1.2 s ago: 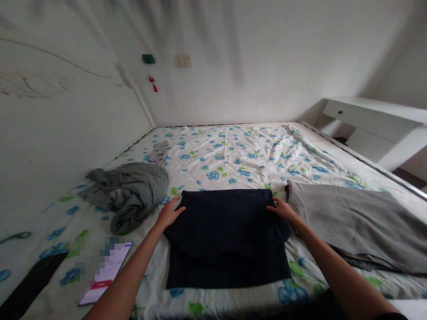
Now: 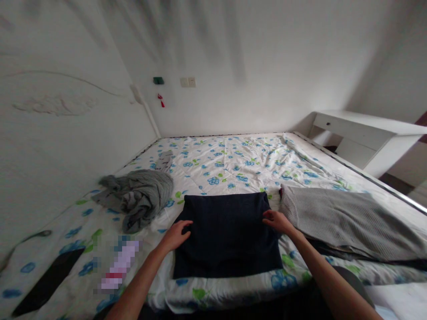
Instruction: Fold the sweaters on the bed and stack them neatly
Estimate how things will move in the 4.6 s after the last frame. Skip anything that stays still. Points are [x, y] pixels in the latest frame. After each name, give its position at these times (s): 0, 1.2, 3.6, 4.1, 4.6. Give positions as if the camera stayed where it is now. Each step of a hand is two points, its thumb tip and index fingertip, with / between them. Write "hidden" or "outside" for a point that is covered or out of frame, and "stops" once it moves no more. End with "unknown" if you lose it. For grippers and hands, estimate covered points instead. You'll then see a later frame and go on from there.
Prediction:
left hand: [191, 235]/[194, 227] [179, 237]/[175, 235] [194, 213]/[190, 216] [192, 212]/[187, 214] [188, 236]/[185, 236]
right hand: [264, 223]/[262, 219] [272, 229]/[274, 225] [261, 206]/[264, 211] [265, 211]/[268, 213] [271, 243]/[277, 241]

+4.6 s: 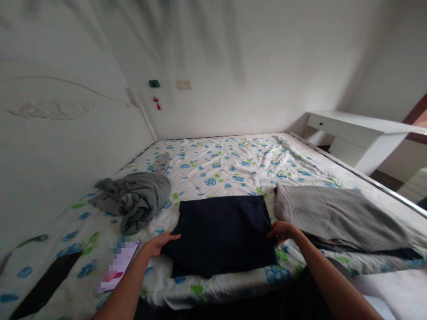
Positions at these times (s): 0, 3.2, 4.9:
left hand: [185, 234]/[182, 234] [187, 214]/[184, 218] [180, 202]/[179, 205]
right hand: [265, 238]/[271, 236] [263, 212]/[264, 211] [264, 202]/[266, 203]

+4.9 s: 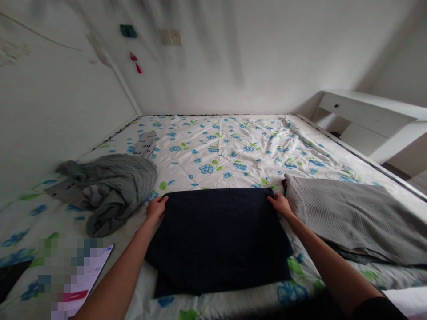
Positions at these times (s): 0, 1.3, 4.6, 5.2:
navy blue sweater: [220, 237] [220, 256] hidden [408, 261]
left hand: [167, 195]/[165, 198] [192, 218]/[192, 203] [257, 238]/[252, 231] [135, 221]/[135, 212]
right hand: [269, 197]/[271, 197] [241, 212]/[241, 197] unknown

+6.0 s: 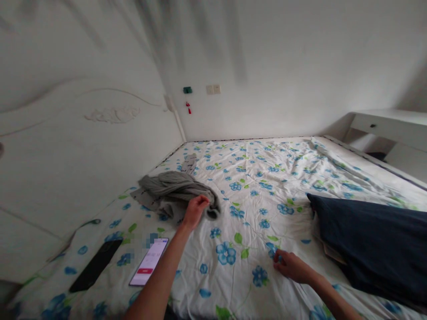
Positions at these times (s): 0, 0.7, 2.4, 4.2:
gray-green cable-knit sweater: [181, 191] [243, 221] stops
left hand: [210, 202]/[208, 203] [262, 263]/[267, 262] [236, 208]/[231, 212] [207, 203]/[211, 198]
right hand: [274, 267]/[274, 266] [292, 240]/[283, 237] [290, 223]/[290, 218] [307, 222]/[296, 209]

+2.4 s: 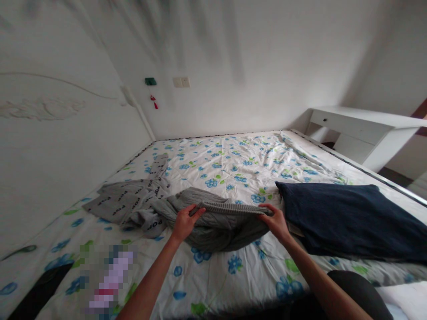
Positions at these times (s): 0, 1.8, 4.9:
gray-green cable-knit sweater: [217, 222] [217, 219] [214, 246]
left hand: [206, 208]/[203, 213] [176, 208]/[180, 201] [179, 237]/[177, 241]
right hand: [258, 215]/[259, 209] [273, 211]/[264, 200] [287, 250]/[286, 246]

